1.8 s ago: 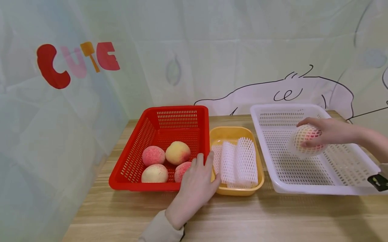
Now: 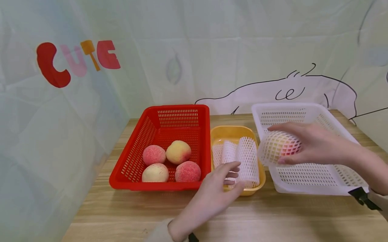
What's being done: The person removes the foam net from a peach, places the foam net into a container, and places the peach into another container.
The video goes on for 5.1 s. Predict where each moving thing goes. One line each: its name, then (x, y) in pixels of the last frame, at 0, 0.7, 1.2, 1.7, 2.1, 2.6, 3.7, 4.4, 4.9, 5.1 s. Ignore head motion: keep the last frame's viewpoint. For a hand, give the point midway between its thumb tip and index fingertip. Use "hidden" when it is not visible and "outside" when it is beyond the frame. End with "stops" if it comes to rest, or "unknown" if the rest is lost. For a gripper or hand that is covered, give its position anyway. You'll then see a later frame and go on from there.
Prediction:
yellow peach with red blush: (283, 148) (268, 161) (257, 168) (253, 171) (251, 172) (249, 173) (249, 175) (250, 179) stops
white foam net sleeve: (279, 149) (265, 162) (256, 168) (254, 172) (252, 172) (251, 172) (250, 174) stops
left hand: (236, 172) (237, 170) (235, 172) (234, 170) (233, 168) (232, 167) (230, 164) stops
right hand: (264, 145) (250, 158) (241, 166) (240, 169) (240, 170) (239, 170) (244, 164) (243, 162) stops

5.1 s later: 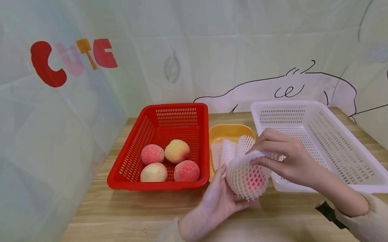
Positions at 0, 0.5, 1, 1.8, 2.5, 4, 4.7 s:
yellow peach with red blush: (248, 178) (246, 177) (244, 174) (241, 173) (240, 172) (165, 137) (154, 130)
white foam net sleeve: (249, 175) (248, 173) (249, 168) (259, 157) (272, 140) (234, 153) (232, 154)
left hand: (227, 164) (226, 163) (224, 161) (223, 160) (226, 160) (162, 131) (153, 127)
right hand: (242, 160) (245, 158) (250, 153) (261, 143) (274, 120) (241, 156) (214, 168)

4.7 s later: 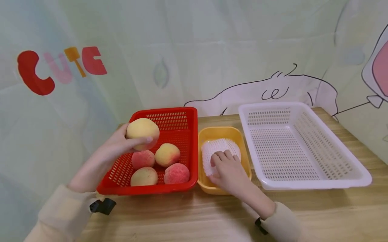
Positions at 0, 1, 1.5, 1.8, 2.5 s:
yellow peach with red blush: (143, 134) (148, 127) (150, 132) (152, 138) (156, 143)
left hand: (142, 132) (147, 128) (145, 127) (147, 131) (149, 140)
right hand: (203, 170) (197, 172) (204, 164) (211, 157) (225, 145)

